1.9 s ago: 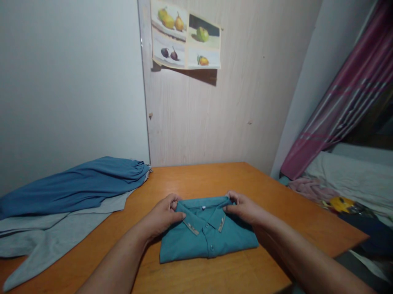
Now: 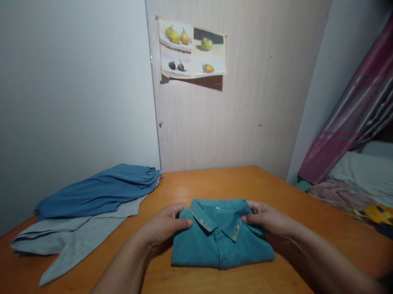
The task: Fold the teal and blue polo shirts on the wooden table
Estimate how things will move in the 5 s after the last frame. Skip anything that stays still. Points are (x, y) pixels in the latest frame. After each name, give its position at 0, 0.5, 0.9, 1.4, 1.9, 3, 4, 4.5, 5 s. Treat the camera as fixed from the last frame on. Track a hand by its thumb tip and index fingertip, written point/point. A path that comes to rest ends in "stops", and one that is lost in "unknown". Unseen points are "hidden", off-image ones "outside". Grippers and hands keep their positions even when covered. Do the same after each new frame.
teal polo shirt: (220, 237) (215, 224) (215, 224) stops
left hand: (196, 223)/(195, 218) (189, 210)/(184, 213) (187, 208)/(183, 201) (194, 208)/(195, 204) (214, 234)/(217, 217) (210, 227)/(196, 209) (216, 236)/(216, 215) (217, 237)/(218, 214) (213, 236)/(212, 211)
right hand: (242, 221)/(233, 213) (232, 210)/(226, 206) (230, 208)/(230, 205) (236, 204)/(232, 196) (240, 195)/(241, 191) (225, 234)/(229, 212) (260, 198)/(254, 193) (214, 214)/(212, 198) (206, 229)/(204, 209)

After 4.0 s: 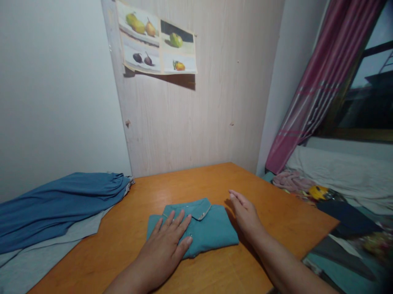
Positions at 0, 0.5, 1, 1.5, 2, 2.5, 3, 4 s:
left hand: (190, 240)/(191, 218) (191, 242)/(192, 217) (187, 241)/(187, 215) (150, 214)/(144, 225) (155, 219)/(144, 235) (155, 233)/(142, 248) (156, 239)/(150, 248) (148, 251)/(143, 244)
right hand: (231, 194)/(226, 190) (186, 219)/(186, 201) (179, 236)/(178, 214) (221, 200)/(220, 205) (228, 224)/(238, 234) (228, 224)/(234, 227) (227, 224)/(230, 226) (225, 222)/(230, 228)

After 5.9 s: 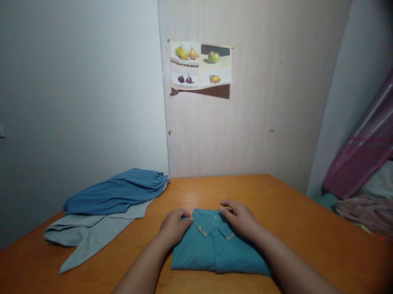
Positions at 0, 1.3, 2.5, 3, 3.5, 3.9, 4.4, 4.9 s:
left hand: (191, 217)/(190, 219) (217, 240)/(216, 230) (216, 240)/(229, 228) (214, 240)/(228, 230) (213, 240)/(226, 230) (215, 240)/(228, 231) (218, 240)/(229, 231) (219, 240)/(229, 232)
right hand: (222, 208)/(220, 206) (247, 223)/(247, 222) (232, 212)/(237, 214) (248, 219)/(254, 221) (246, 217)/(242, 208) (250, 220)/(246, 214) (245, 216)/(251, 221) (244, 221)/(247, 223)

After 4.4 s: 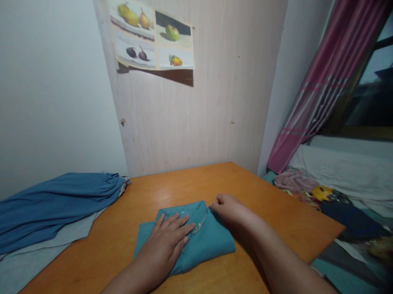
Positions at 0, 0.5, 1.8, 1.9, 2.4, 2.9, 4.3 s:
left hand: (185, 240)/(196, 227) (186, 240)/(196, 227) (186, 239)/(196, 226) (186, 239)/(196, 226) (186, 239)/(195, 226) (186, 240)/(196, 226) (145, 224)/(141, 234)
right hand: (212, 206)/(217, 210) (211, 212)/(213, 213) (219, 225)/(221, 216) (221, 230)/(220, 217) (212, 213)/(215, 210) (211, 198)/(209, 197) (193, 224)/(198, 206)

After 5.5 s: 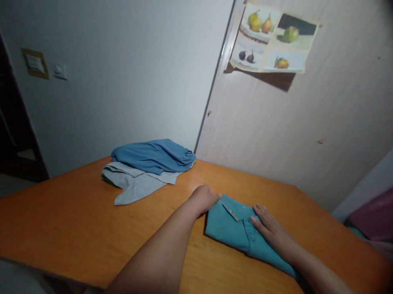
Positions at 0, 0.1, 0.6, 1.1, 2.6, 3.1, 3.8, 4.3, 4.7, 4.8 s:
left hand: (221, 198)/(213, 201) (223, 199)/(214, 202) (211, 195)/(210, 198) (219, 201)/(213, 203) (213, 210)/(213, 203) (209, 202)/(208, 206) (209, 201)/(206, 202) (211, 197)/(208, 202) (212, 192)/(207, 201) unknown

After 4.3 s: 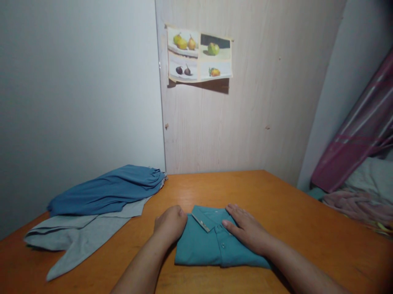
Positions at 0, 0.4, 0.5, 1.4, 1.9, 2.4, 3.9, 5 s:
right hand: (224, 223)/(226, 208) (224, 223)/(226, 208) (224, 223)/(226, 208) (223, 222)/(226, 208) (235, 207)/(232, 201) (253, 194)/(244, 202) (267, 239)/(270, 247) (226, 229)/(230, 211)

